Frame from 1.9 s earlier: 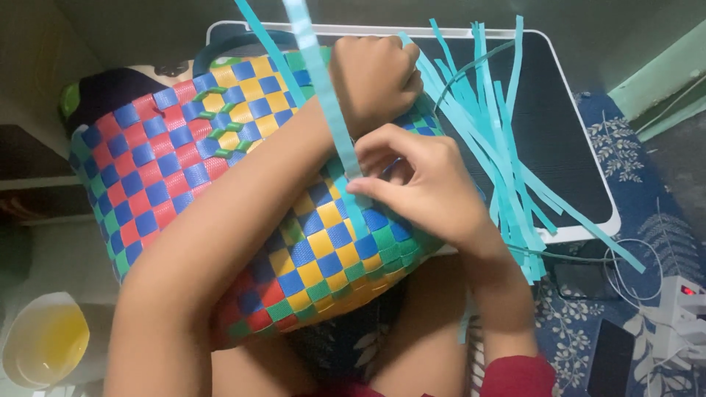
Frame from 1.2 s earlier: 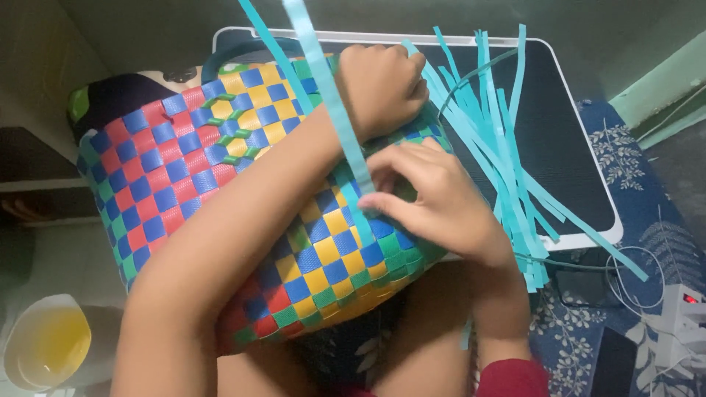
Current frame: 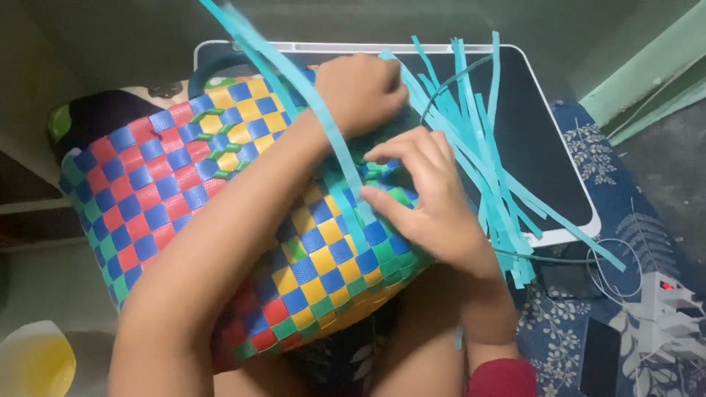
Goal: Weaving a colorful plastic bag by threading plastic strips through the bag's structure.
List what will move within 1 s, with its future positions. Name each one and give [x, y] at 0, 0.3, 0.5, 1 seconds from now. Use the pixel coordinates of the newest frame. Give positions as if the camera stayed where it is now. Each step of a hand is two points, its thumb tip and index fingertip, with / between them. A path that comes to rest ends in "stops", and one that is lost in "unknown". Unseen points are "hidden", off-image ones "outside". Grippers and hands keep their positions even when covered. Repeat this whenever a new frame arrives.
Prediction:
colorful woven plastic bag: [243, 215] [256, 209] [264, 202] [244, 206]
left hand: [397, 86]/[382, 87] [318, 85]/[357, 57] [196, 80]/[214, 42] [266, 381]/[288, 363]
right hand: [364, 192]/[369, 159] [442, 188]/[449, 167] [494, 190]/[496, 180] [454, 235]/[466, 223]

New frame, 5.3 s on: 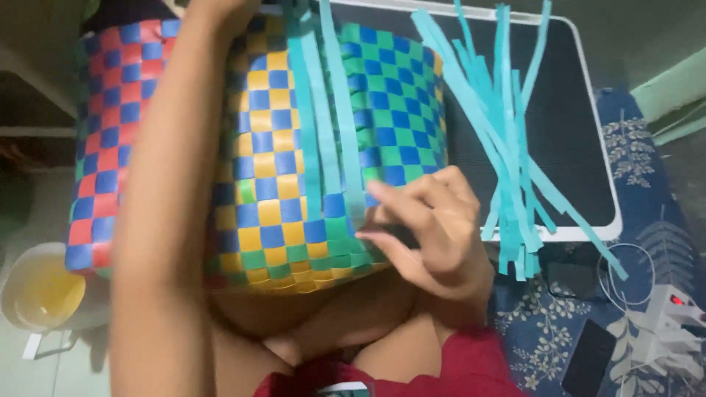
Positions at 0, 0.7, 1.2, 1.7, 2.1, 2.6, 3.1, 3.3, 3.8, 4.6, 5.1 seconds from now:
colorful woven plastic bag: [263, 154] [264, 141] [258, 135] [253, 116] [255, 118] [259, 121] [268, 118] [270, 121] [278, 123] [274, 131] [260, 131]
light blue plastic strip: [342, 110] [325, 103] [331, 85] [331, 85] [335, 76] [339, 81] [349, 86] stops
light blue plastic strip: hidden hidden hidden hidden hidden hidden hidden [491, 81] [500, 82] [400, 123] [441, 86]
left hand: [303, 33]/[279, 23] [281, 84]/[269, 66] unknown
right hand: [360, 227]/[371, 179] [340, 215]/[350, 186] [341, 260]/[350, 192] [354, 209]/[395, 107] [362, 208]/[393, 110] [508, 137]/[557, 95] [503, 161]/[523, 158] [512, 159]/[531, 150] [547, 147]/[559, 142] [432, 200]/[449, 180] [483, 228]/[475, 225]

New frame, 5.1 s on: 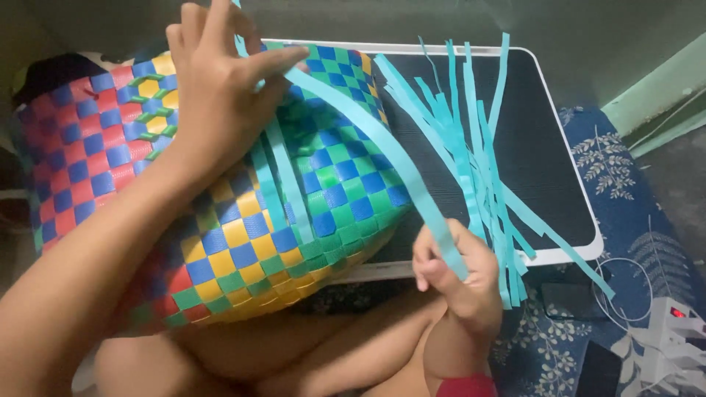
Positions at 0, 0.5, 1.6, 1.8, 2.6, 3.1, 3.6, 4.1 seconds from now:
light blue plastic strip: [381, 135] [402, 120] [358, 128] [352, 134] [313, 128] [299, 146] stops
left hand: [291, 53]/[306, 42] [306, 66]/[310, 57] [307, 69]/[310, 66] [305, 68]/[313, 70] [291, 94]/[318, 42] [288, 57]/[293, 65] [278, 45]/[286, 47] [276, 45]/[281, 42]
right hand: [427, 264]/[423, 261] [416, 256]/[407, 258] [341, 221]/[332, 212] [354, 237]/[331, 225] [342, 236]/[341, 214] [443, 180]/[471, 162] [448, 188]/[453, 192] [451, 180]/[456, 171]

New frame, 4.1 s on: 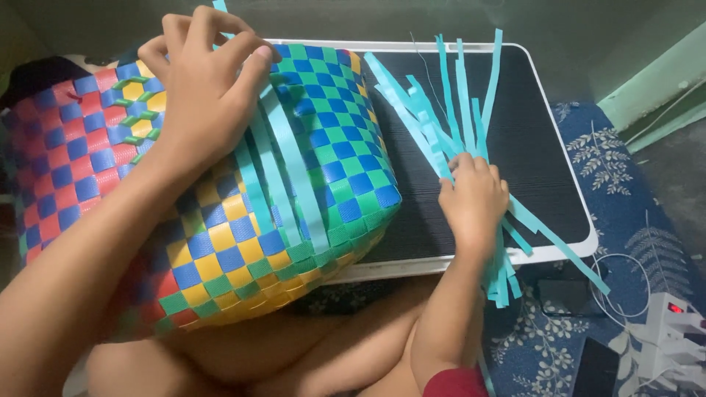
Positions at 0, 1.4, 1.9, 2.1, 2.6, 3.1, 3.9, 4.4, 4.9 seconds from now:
light blue plastic strip: [289, 152] [289, 152] [289, 152] [289, 152] [289, 152] [304, 153] [255, 82] stops
teal plastic strip: hidden [343, 223] [300, 164] [299, 157] [414, 127] [353, 155] [284, 93] [367, 183] [331, 188]
left hand: [267, 50]/[273, 46] [315, 74]/[336, 65] unknown
right hand: [448, 180]/[453, 171] [368, 267]/[359, 221] [359, 298]/[338, 269] [367, 283]/[356, 281] [430, 242]/[421, 254] [409, 236]/[411, 269] [408, 221]/[392, 251] [377, 235]/[378, 224] [340, 224]/[343, 214]

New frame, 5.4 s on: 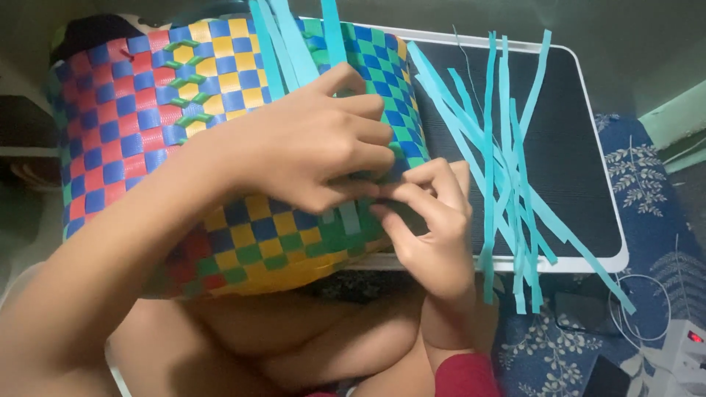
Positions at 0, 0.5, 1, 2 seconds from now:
teal plastic strip: [335, 50] [325, 52] [324, 58] [349, 179]
left hand: [376, 188]/[359, 171] [374, 179]/[367, 177] [368, 192]/[357, 163] [369, 137]/[346, 121]
right hand: [379, 208]/[379, 196] [393, 200]/[387, 188] [438, 185]/[438, 158] [467, 174]/[476, 169]

